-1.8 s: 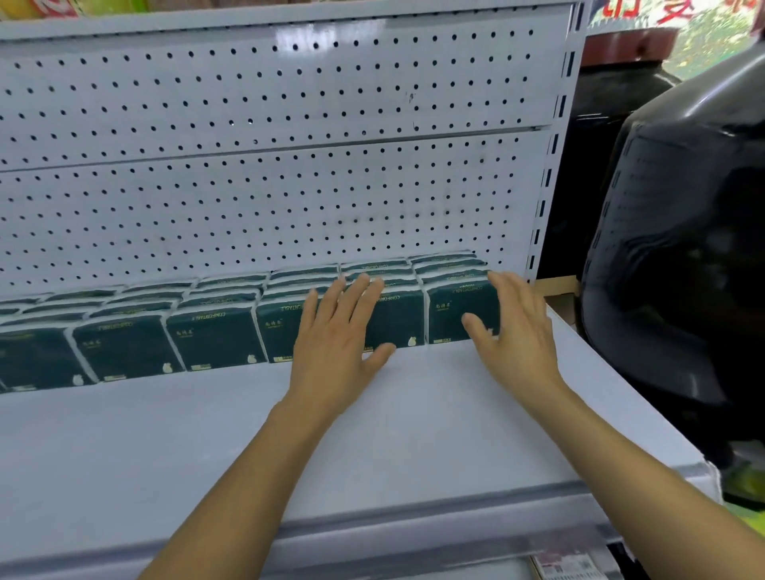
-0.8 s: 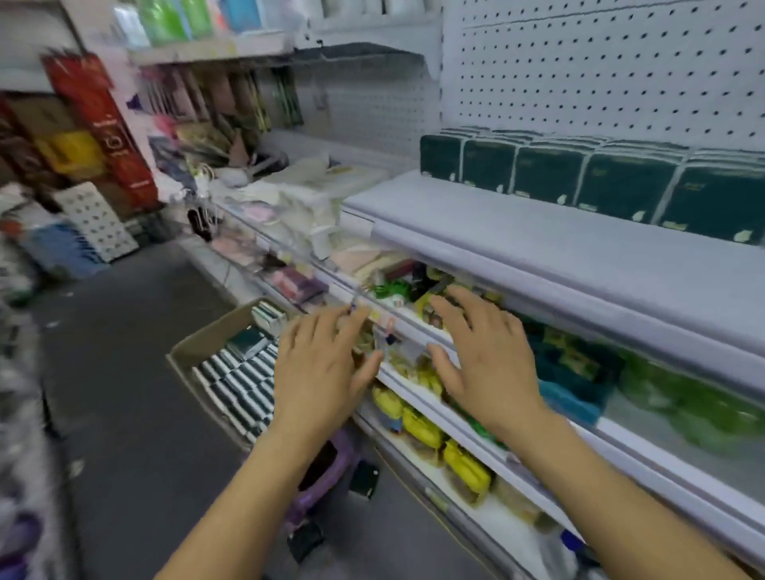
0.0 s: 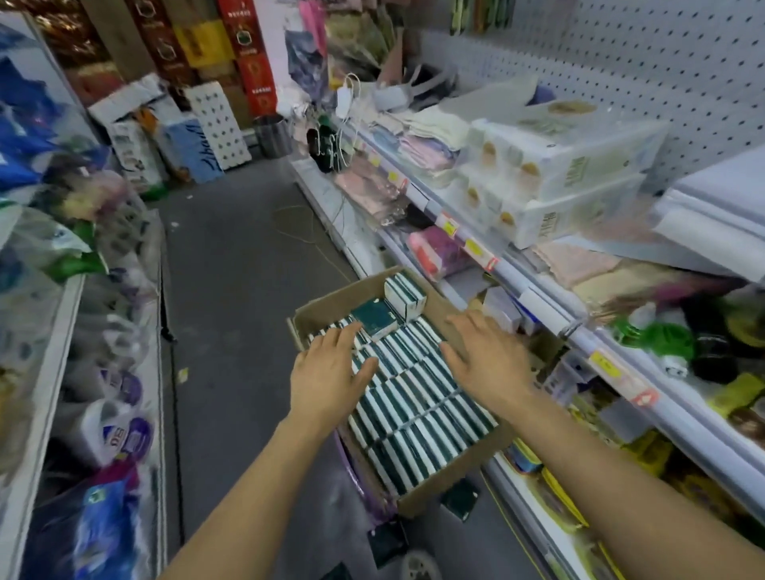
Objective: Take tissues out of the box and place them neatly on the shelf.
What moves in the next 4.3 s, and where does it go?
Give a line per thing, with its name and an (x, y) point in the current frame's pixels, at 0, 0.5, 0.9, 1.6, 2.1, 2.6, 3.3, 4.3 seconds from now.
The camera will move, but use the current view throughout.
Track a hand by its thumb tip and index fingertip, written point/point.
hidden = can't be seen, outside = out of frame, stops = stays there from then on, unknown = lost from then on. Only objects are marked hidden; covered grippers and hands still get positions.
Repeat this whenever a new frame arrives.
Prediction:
dark green tissue pack: (375, 317) (375, 317) (373, 313) (378, 297) (381, 287) (560, 291) outside outside
dark green tissue pack: (399, 299) (399, 299) (394, 293) (409, 285) (442, 293) (635, 373) outside outside
left hand: (375, 351)/(357, 318) (374, 307)/(359, 297) (381, 315)/(351, 320) (379, 290)/(375, 291) (408, 293)/(403, 288) (601, 323)/(576, 291) outside outside
right hand: (445, 341)/(446, 318) (400, 292)/(400, 283) (395, 304)/(409, 292) (416, 297)/(422, 281) (446, 326)/(489, 276) (631, 322)/(634, 300) outside outside

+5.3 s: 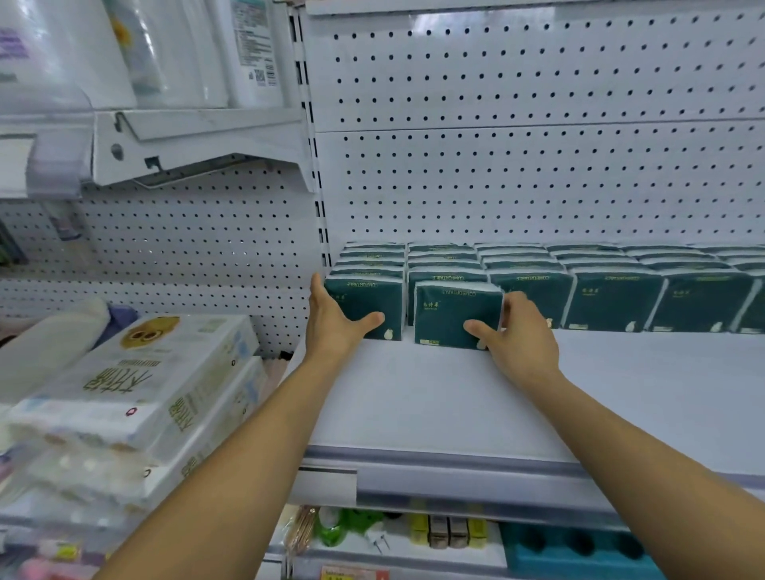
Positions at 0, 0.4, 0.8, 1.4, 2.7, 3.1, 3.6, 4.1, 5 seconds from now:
left hand: (381, 312)/(317, 271) (382, 310)/(326, 270) (372, 337)/(329, 293) outside/(261, 573) outside outside outside outside outside
right hand: (468, 319)/(498, 317) (460, 314)/(493, 308) (464, 347)/(480, 306) outside/(364, 529) outside outside outside outside outside

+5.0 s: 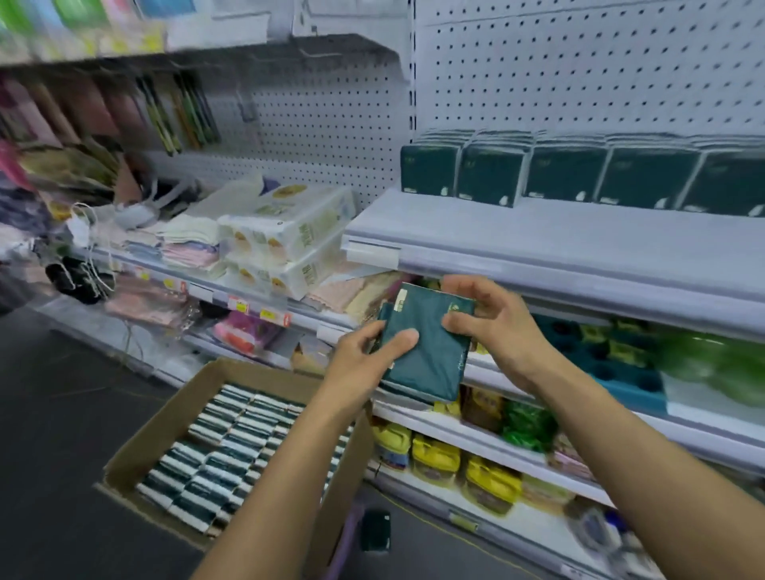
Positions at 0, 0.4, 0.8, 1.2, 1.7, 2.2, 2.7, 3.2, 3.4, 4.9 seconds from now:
dark green tissue pack: (427, 341) (482, 283) (551, 184) (571, 193) (561, 181) (570, 178) stops
dark green tissue pack: (385, 325) (439, 281) (484, 203) (500, 166) (502, 170) (548, 160) (654, 183) (656, 170) (655, 169) hidden
left hand: (413, 332)/(411, 326) (460, 281)/(457, 281) (477, 219)/(468, 177) (498, 183)/(487, 154) (497, 184)/(498, 164) (533, 177)/(535, 155) (564, 196)/(569, 133) (561, 190)/(570, 135) (556, 194)/(564, 142) (281, 348)/(256, 325)
right hand: (441, 316)/(440, 285) (488, 303)/(496, 301) (569, 192)/(582, 190) (586, 191)/(598, 171) (577, 183)/(587, 156) (585, 155)/(605, 131) (667, 199)/(685, 166) (669, 186)/(690, 150) (668, 184)/(681, 155) (311, 334)/(311, 311)

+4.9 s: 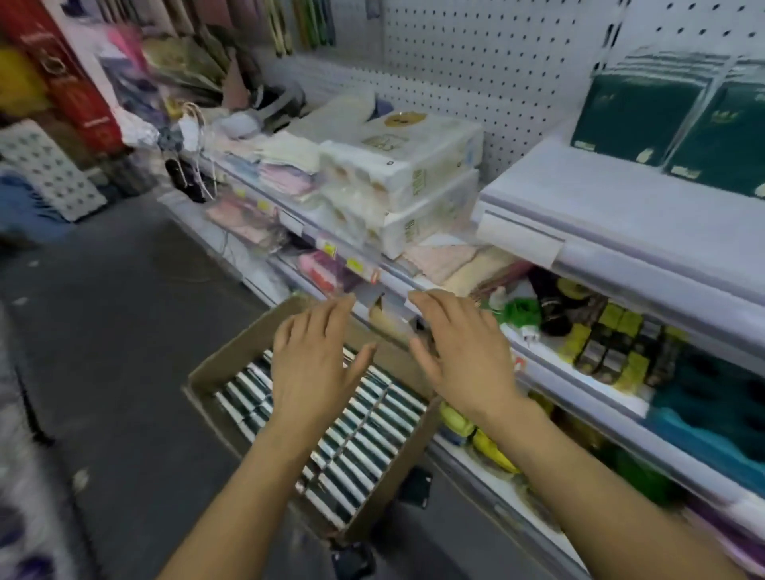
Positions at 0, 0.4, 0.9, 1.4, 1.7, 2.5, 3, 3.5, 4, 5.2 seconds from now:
dark green tissue pack: hidden hidden hidden hidden (309, 383) (298, 360) (355, 317) (616, 302) outside outside
dark green tissue pack: hidden hidden hidden hidden (293, 391) (279, 370) (316, 321) (518, 276) outside outside
left hand: (372, 339)/(346, 300) (296, 380)/(280, 350) (308, 419)/(299, 414) (297, 394)/(293, 411) (305, 391)/(288, 406) (283, 368)/(283, 375) (330, 318)/(328, 315) (532, 267)/(519, 242) outside outside
right hand: (412, 333)/(416, 299) (351, 362)/(350, 349) (345, 402)/(348, 405) (317, 384)/(322, 389) (308, 395)/(319, 386) (306, 378)/(314, 380) (347, 321)/(377, 297) (638, 270)/(640, 272) outside outside

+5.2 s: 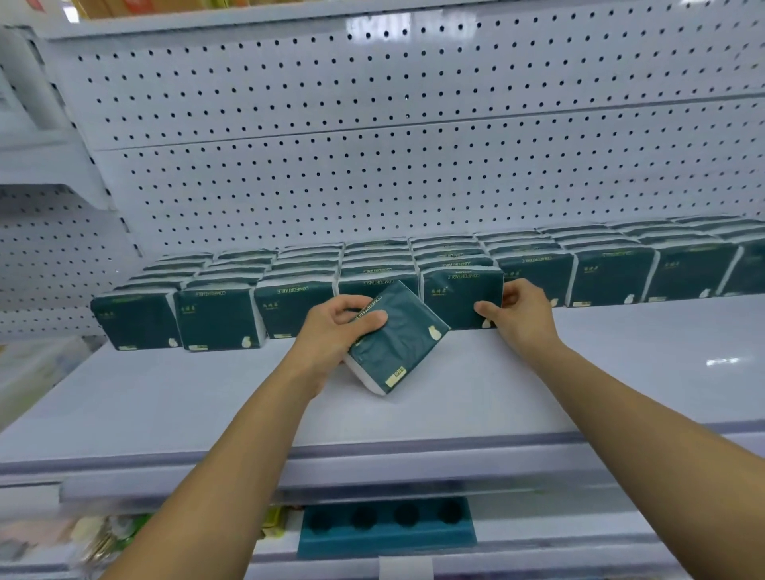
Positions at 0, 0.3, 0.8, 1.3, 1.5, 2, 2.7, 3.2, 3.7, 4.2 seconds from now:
dark green tissue pack: (396, 336) (406, 336) (524, 328) (554, 293) (545, 292) stops
left hand: (388, 313)/(379, 304) (392, 299)/(396, 301) (454, 279)/(454, 255) (468, 310)/(466, 246) (467, 309)/(464, 246) (477, 302)/(471, 242) (237, 498)/(204, 434) outside outside outside
right hand: (475, 302)/(493, 296) (499, 286)/(518, 279) (524, 319)/(535, 298) (564, 289)/(586, 264) (554, 289)/(584, 264) (559, 290)/(590, 255) (279, 461)/(276, 398) outside outside outside

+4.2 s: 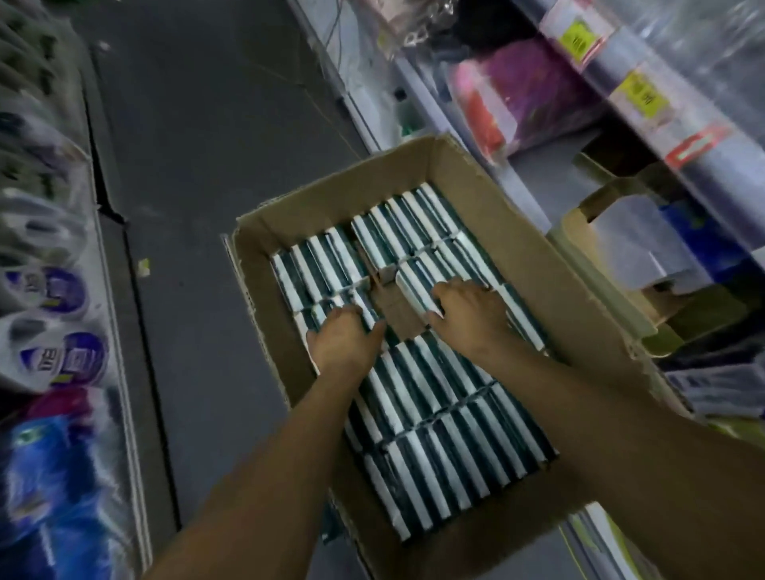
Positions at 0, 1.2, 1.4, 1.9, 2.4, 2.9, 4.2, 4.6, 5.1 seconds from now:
dark green tissue pack: (417, 291) (545, 329) outside hidden hidden hidden hidden hidden hidden
dark green tissue pack: (365, 309) (465, 378) (575, 401) hidden hidden hidden hidden hidden hidden
left hand: (384, 317)/(361, 327) (468, 309)/(470, 314) (709, 421)/(584, 356) unknown
right hand: (428, 308)/(438, 300) (581, 435)/(613, 386) outside unknown

